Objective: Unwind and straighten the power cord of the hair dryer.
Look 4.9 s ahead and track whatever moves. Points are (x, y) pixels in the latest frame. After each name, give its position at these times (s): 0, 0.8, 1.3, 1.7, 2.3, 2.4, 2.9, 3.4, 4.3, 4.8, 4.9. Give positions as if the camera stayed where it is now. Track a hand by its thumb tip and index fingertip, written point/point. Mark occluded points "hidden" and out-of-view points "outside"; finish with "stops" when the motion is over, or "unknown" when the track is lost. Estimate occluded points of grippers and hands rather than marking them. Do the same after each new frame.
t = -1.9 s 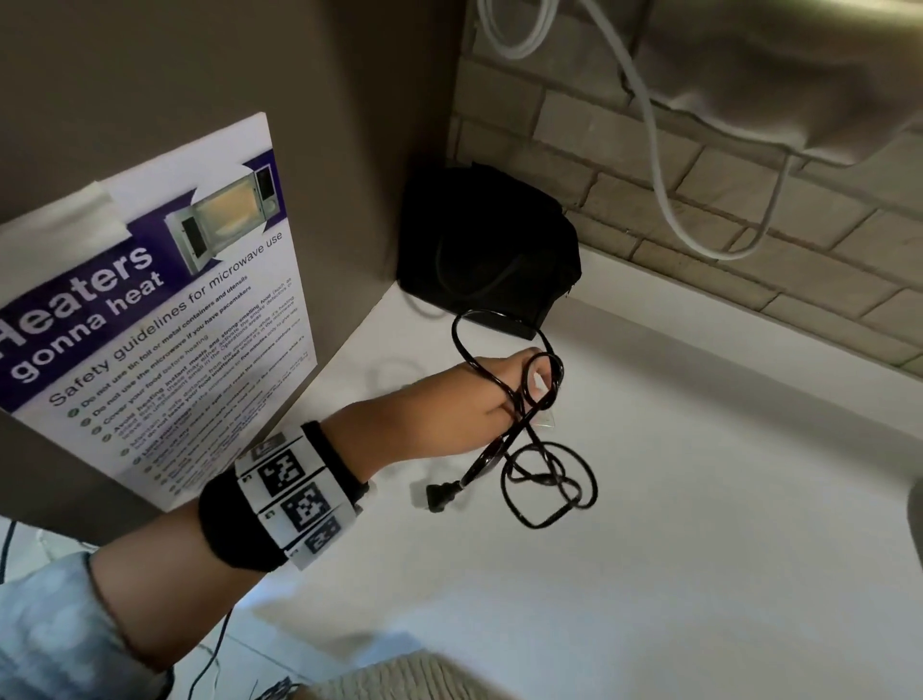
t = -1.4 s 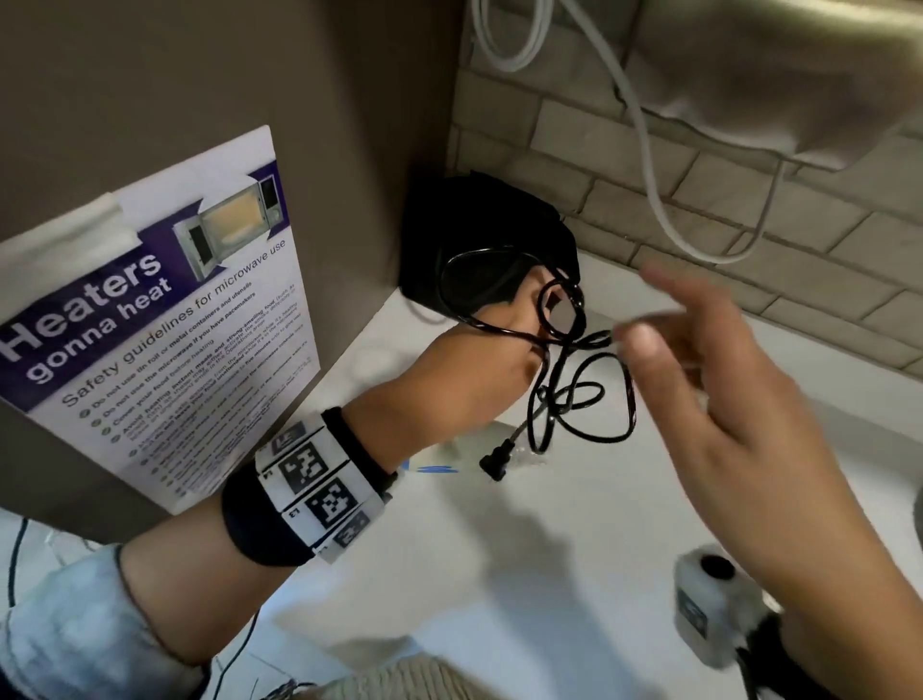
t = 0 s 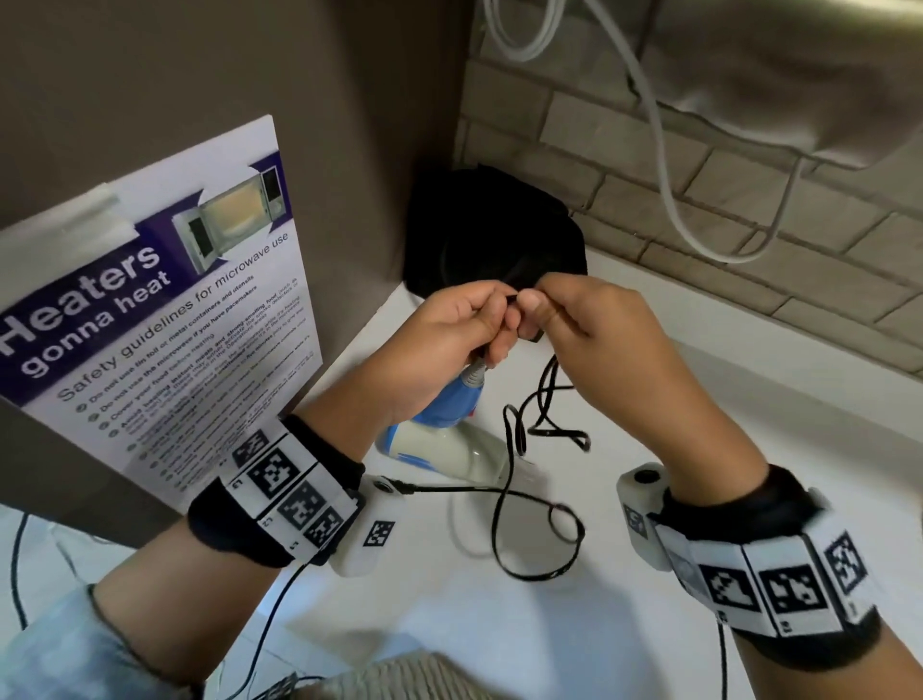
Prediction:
white and blue hair dryer with black cord: (444, 442) (457, 451) (455, 442) (470, 443) (498, 463) (496, 468) (483, 461) (496, 477) (507, 482) stops
left hand: (506, 299)/(521, 333) (470, 328)/(482, 325) (463, 292)/(483, 323) (446, 263)/(467, 305) (402, 273)/(421, 303) (405, 271)/(424, 303) (392, 284)/(410, 314) (383, 372)/(397, 397) (488, 392)/(504, 406) (464, 392)/(488, 401) (459, 412)/(490, 423)
right hand: (525, 295)/(529, 329) (570, 370)/(558, 396) (599, 380)/(598, 401) (558, 421)/(549, 455) (574, 444)/(580, 483) (584, 444)/(588, 483) (591, 457)/(589, 495) (591, 447)/(595, 483) (566, 442)/(543, 370) (596, 394)/(554, 415) (594, 389)/(578, 411)

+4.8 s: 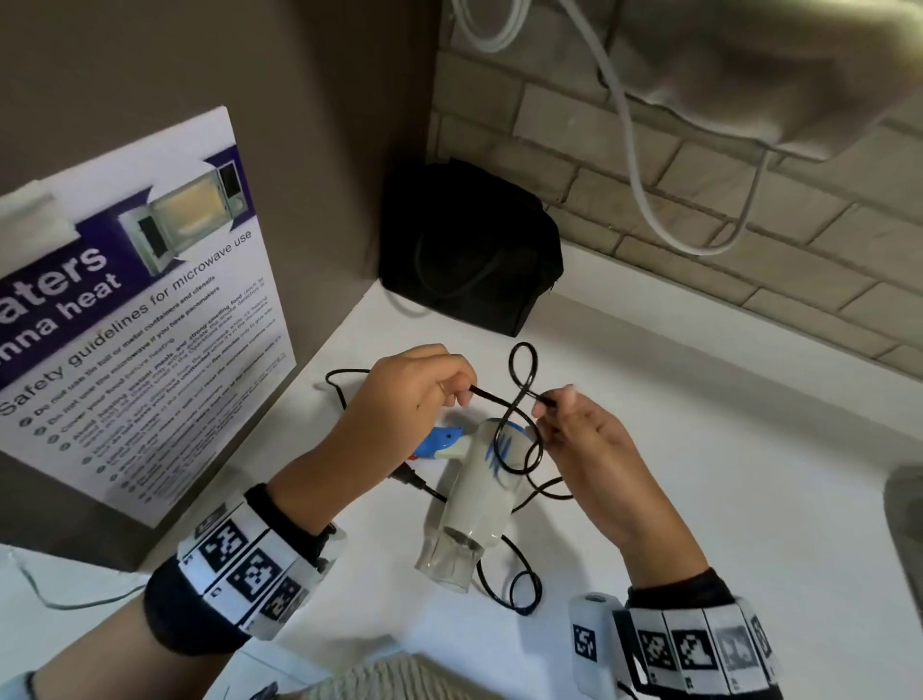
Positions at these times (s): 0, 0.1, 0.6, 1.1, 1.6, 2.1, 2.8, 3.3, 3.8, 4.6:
left hand: (438, 391)/(464, 399) (435, 411)/(466, 421) (412, 370)/(433, 381) (381, 266)/(406, 292) (455, 342)/(469, 378) (404, 301)/(437, 326) (368, 354)/(382, 336) (477, 384)/(489, 384) (432, 335)/(455, 329) (424, 388)/(463, 407)
right hand: (569, 390)/(530, 411) (568, 384)/(552, 406) (593, 481)/(611, 487) (559, 473)/(550, 464) (506, 348)/(469, 355) (532, 407)/(530, 431) (589, 390)/(573, 418) (569, 377)/(539, 396) (500, 478)/(494, 493) (600, 355)/(569, 321)

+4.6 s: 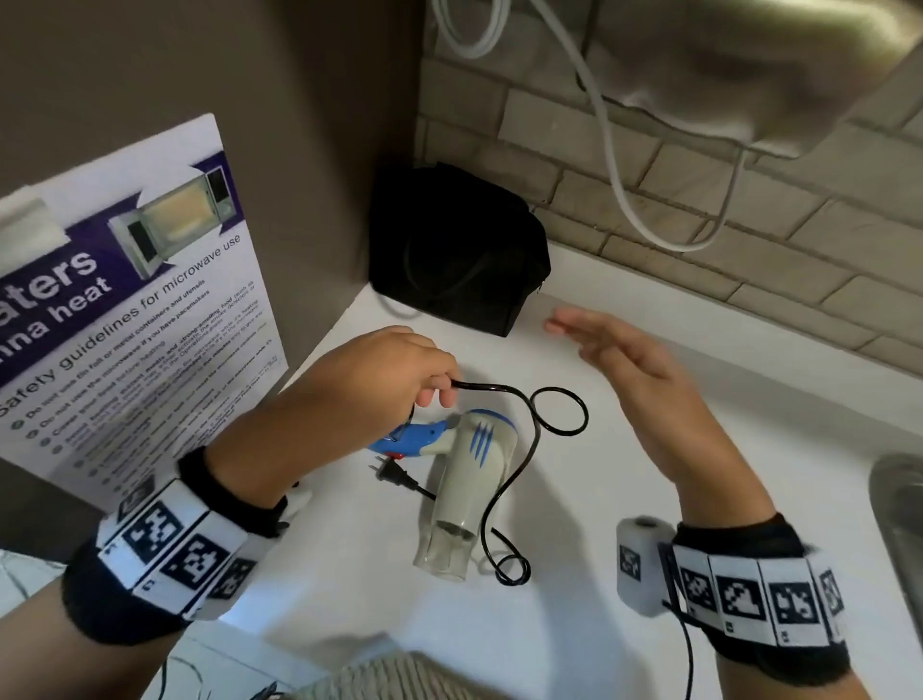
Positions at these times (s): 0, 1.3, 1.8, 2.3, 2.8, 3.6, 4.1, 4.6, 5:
white and blue hair dryer with black cord: (472, 465) (475, 468) (475, 468) (475, 466) (481, 487) (481, 453) (478, 454) (480, 454) (486, 467)
left hand: (414, 385)/(451, 402) (354, 374)/(379, 396) (307, 380)/(315, 366) (332, 389)/(340, 411) (498, 416)/(536, 365) (429, 313)/(450, 348) (387, 362)/(395, 394) (367, 416)/(395, 433) (505, 434)/(505, 425)
right hand: (584, 349)/(554, 316) (567, 399)/(567, 436) (595, 405)/(585, 434) (581, 414)/(567, 440) (530, 397)/(521, 439) (551, 424)/(539, 441) (572, 374)/(558, 406) (544, 388)/(531, 421) (551, 382)/(516, 402)

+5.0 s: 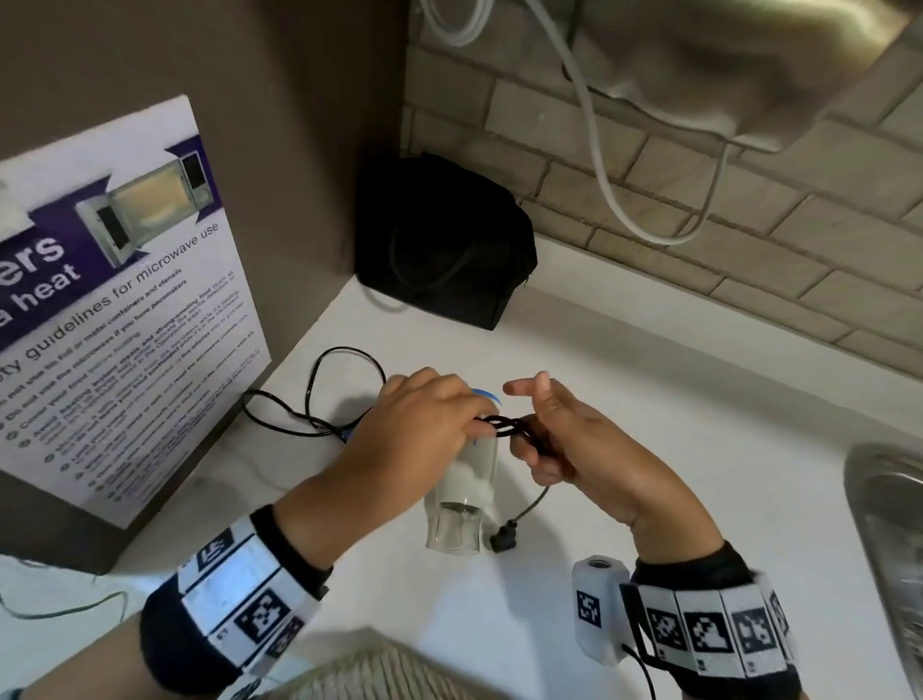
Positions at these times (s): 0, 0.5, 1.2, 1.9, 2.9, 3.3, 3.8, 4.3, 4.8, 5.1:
left hand: (489, 425)/(490, 417) (428, 363)/(440, 391) (461, 401)/(488, 394) (472, 386)/(474, 403) (452, 394)/(471, 414) (431, 360)/(438, 388) (455, 365)/(459, 392) (436, 353)/(447, 384) (435, 352)/(446, 378) (451, 367)/(462, 395)
right hand: (536, 373)/(501, 394) (543, 428)/(524, 458) (550, 406)/(501, 413) (526, 395)/(515, 412) (524, 412)/(536, 435) (571, 410)/(535, 389) (515, 449)/(486, 439) (523, 410)/(507, 386) (516, 444)/(504, 427) (482, 441)/(493, 399)

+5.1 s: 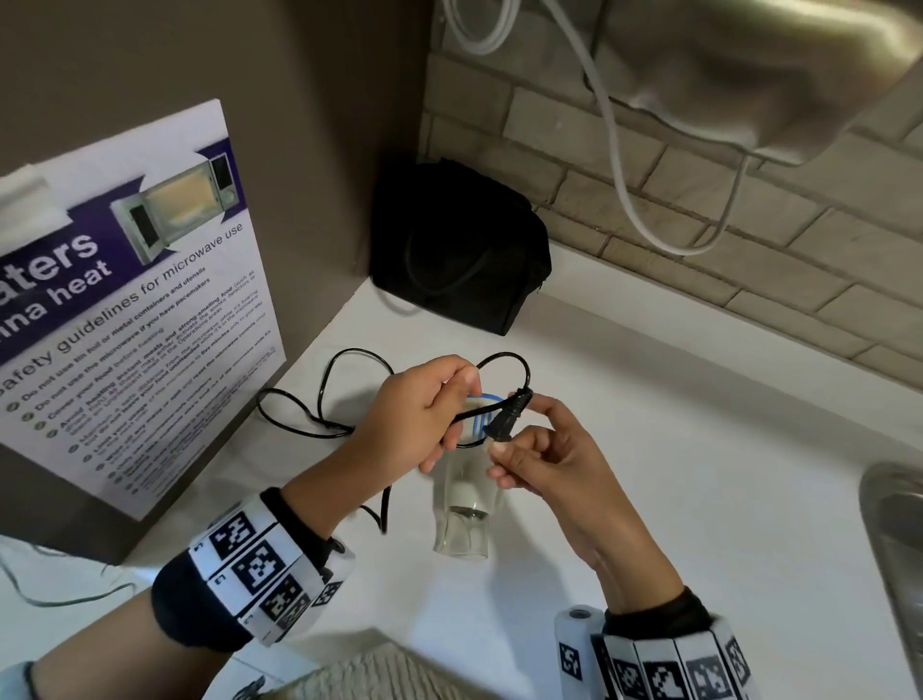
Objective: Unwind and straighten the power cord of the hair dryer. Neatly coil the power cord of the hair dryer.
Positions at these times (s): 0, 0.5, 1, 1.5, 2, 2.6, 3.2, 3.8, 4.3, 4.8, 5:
left hand: (466, 372)/(476, 399) (460, 386)/(468, 414) (478, 380)/(490, 404) (380, 304)/(409, 296) (461, 323)/(504, 320) (455, 306)/(477, 306) (415, 253)/(431, 252) (424, 359)/(447, 356) (428, 436)/(441, 440) (374, 433)/(337, 433) (364, 405)/(330, 413)
right hand: (495, 446)/(506, 404) (486, 444)/(478, 406) (534, 406)/(509, 381) (602, 446)/(591, 426) (549, 462)/(524, 426) (563, 351)/(553, 400) (602, 396)/(593, 429) (608, 457)/(589, 455) (579, 439)/(597, 429) (514, 448)/(520, 407) (502, 463)/(500, 425)

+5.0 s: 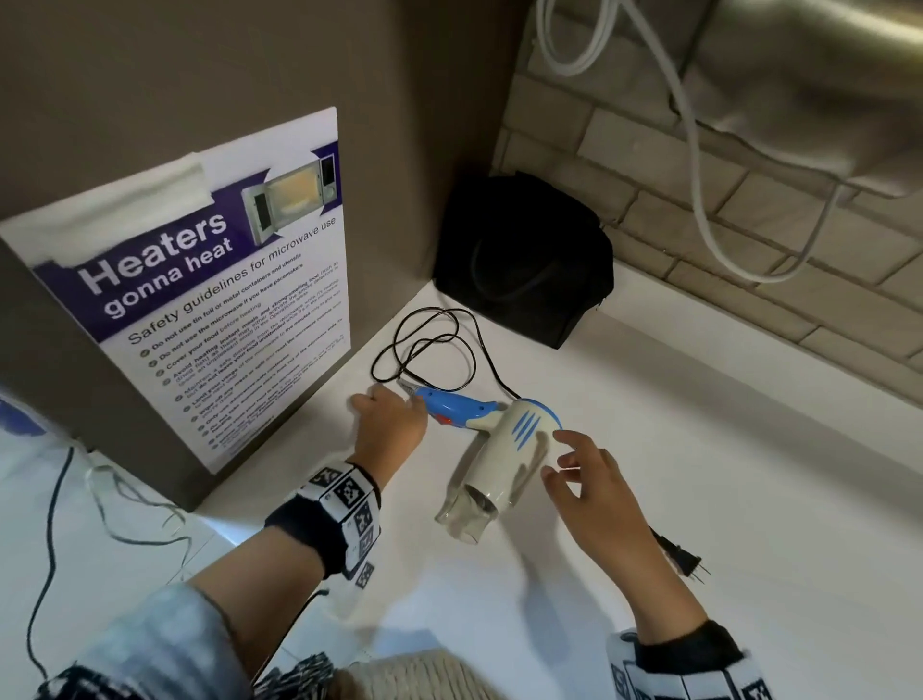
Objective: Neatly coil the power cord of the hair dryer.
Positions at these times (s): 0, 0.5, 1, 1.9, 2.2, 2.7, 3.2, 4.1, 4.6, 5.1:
white and blue hair dryer with black cord: (505, 453) (512, 455) (528, 463) (452, 398) (455, 378) (447, 356) (451, 365) (447, 376) (455, 364) (455, 385)
left hand: (417, 399)/(384, 403) (418, 378)/(398, 379) (488, 304)/(503, 323) (509, 269)/(547, 259) (527, 260)/(569, 277) (483, 252)/(483, 196) (497, 240)/(545, 266) (482, 275)/(491, 228) (468, 229)/(503, 246) (519, 250)/(543, 319)
right hand: (548, 470)/(549, 433) (549, 466)/(546, 432) (542, 375)/(528, 341) (562, 362)/(542, 335) (576, 244)/(507, 255) (512, 384)/(483, 372) (549, 281)/(536, 298) (516, 378)/(502, 389) (559, 328)/(560, 348) (542, 240)/(540, 275)

